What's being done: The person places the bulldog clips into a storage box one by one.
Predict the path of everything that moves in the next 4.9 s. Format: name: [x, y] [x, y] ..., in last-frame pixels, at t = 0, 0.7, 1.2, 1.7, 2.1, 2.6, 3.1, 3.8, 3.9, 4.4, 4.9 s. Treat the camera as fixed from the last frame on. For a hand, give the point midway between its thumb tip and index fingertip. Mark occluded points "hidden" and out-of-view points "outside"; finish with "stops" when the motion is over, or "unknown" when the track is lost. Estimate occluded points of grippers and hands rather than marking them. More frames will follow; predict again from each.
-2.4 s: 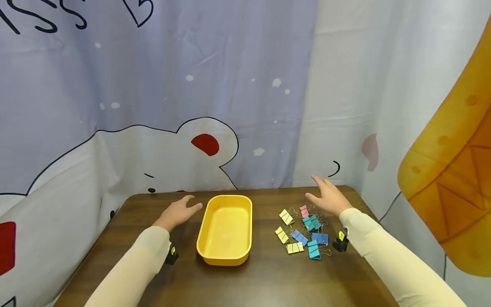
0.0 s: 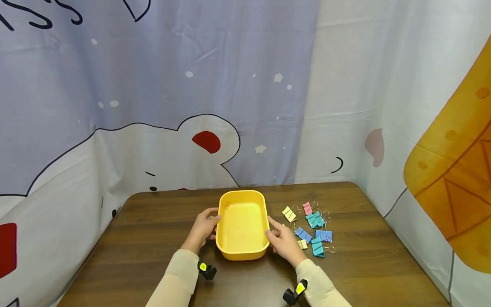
yellow plastic storage box: [242, 224] [253, 223] stops
yellow bulldog clip: [288, 214] [288, 214] [288, 214] [288, 214] [288, 214] [288, 214] [289, 214] [287, 205] [287, 203] [276, 198] [260, 199]
left hand: [221, 212] [230, 209] [231, 209] [231, 212] [232, 214] stops
right hand: [266, 222] [276, 220] [277, 220] [294, 201] [298, 191] [295, 198] [293, 204] [292, 196] [292, 194] [280, 189] [266, 190]

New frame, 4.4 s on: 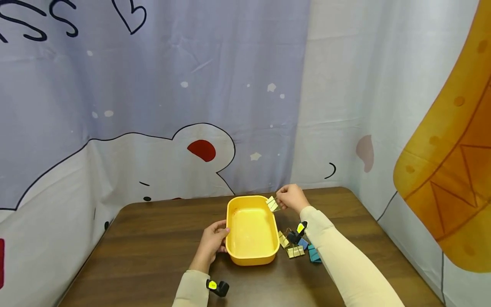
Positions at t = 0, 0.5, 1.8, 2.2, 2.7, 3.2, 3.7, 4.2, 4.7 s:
yellow bulldog clip: [272, 204] [256, 205] [240, 216] stops
right hand: [276, 195] [261, 196] [246, 210] [244, 212] [244, 211] [246, 203] [260, 210] [272, 221] [281, 209]

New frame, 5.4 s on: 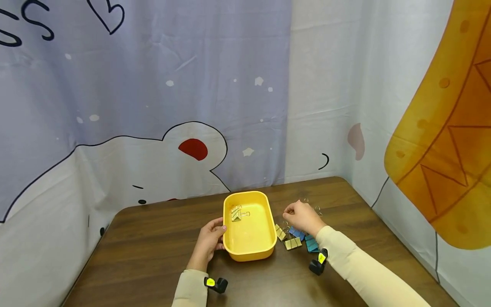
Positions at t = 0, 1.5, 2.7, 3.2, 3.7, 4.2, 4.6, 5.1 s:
yellow bulldog clip: [280, 233] [307, 239] [259, 224] [243, 219] [238, 224] stops
right hand: [283, 213] [312, 225] [267, 213] [250, 210] [244, 215] [242, 218] [246, 212] [271, 206]

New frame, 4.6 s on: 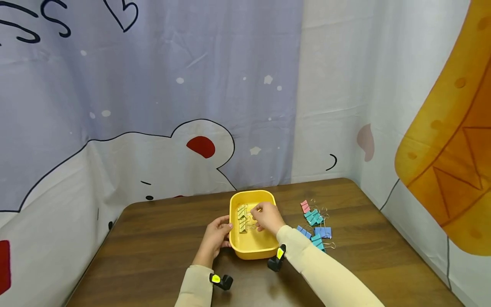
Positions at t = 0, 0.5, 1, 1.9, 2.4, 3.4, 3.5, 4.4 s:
yellow bulldog clip: [299, 243] [299, 243] [299, 243] [296, 244] [294, 230] [259, 217] [256, 218] [245, 239]
right hand: [252, 211] [277, 205] [291, 218] [292, 229] [290, 216] [262, 202] [258, 204] [249, 225]

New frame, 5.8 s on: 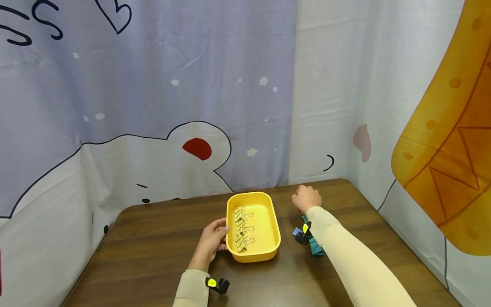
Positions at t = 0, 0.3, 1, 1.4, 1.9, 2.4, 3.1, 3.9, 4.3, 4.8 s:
pink bulldog clip: hidden hidden [301, 208] [298, 201] [286, 197] [277, 195] [260, 199] [251, 212] stops
right hand: [296, 196] [303, 199] [303, 201] [301, 194] [291, 190] [282, 189] [263, 190] [252, 201] [250, 200] [255, 193]

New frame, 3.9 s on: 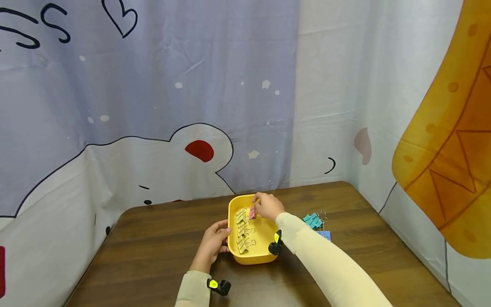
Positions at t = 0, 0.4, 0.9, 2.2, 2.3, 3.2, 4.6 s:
teal bulldog clip: [315, 219] [315, 219] [315, 219] [315, 219] [315, 219] [316, 219] [303, 201]
right hand: [254, 202] [252, 202] [257, 195] [317, 195] [319, 197] [319, 207] [307, 189]

